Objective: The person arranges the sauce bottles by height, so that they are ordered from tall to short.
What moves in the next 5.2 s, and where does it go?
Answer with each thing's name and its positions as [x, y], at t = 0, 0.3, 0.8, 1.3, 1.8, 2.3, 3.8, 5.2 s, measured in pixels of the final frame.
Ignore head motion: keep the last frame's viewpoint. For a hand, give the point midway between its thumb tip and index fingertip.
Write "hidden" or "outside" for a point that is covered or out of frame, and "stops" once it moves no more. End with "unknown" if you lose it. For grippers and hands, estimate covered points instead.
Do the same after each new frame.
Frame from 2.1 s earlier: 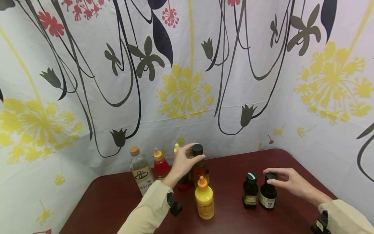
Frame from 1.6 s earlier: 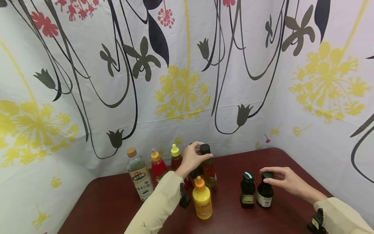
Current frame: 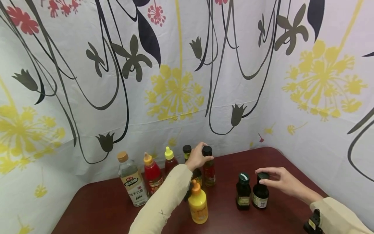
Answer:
yellow squeeze bottle with orange cap: [198, 204] [198, 204] [198, 204] [198, 204] [198, 204] [198, 204] [198, 204] [225, 179]
left hand: [214, 152] [215, 152] [214, 149] [209, 152] [204, 172] [202, 185] [202, 187] [231, 162]

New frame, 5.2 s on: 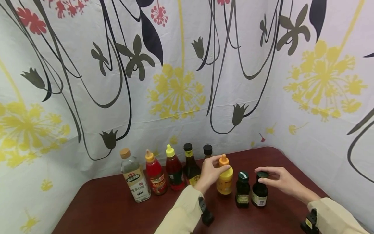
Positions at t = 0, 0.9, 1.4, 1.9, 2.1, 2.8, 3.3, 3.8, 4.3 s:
yellow squeeze bottle with orange cap: [225, 177] [227, 167] [226, 170] [226, 167] stops
left hand: [231, 160] [233, 153] [232, 154] [232, 151] stops
right hand: [261, 175] [261, 175] [261, 175] [261, 175] [261, 175] [253, 170] [244, 173] [242, 178] [243, 169]

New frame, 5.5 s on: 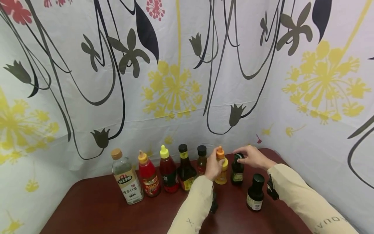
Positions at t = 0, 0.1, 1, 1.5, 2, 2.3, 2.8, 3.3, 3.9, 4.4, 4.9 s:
short dark sauce bottle with white label: [255, 193] [255, 193] [255, 193] [255, 193] [255, 193] [255, 193] [256, 194] [255, 192] [257, 186] [253, 174] [251, 168]
right hand: [238, 157] [238, 157] [238, 155] [239, 148] [252, 154] [259, 171] [260, 183] [260, 180] [262, 171] [258, 161] [255, 156]

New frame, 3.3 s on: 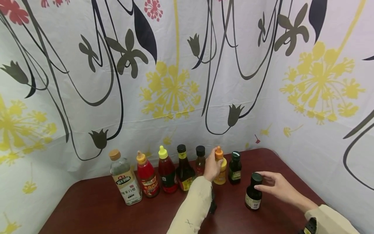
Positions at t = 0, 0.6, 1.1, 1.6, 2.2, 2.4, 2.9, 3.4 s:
short dark sauce bottle with white label: [254, 192] [256, 186] [252, 174] [249, 168] stops
right hand: [258, 179] [260, 171] [256, 161] [253, 156] [253, 155] [254, 155] [254, 156] [257, 144]

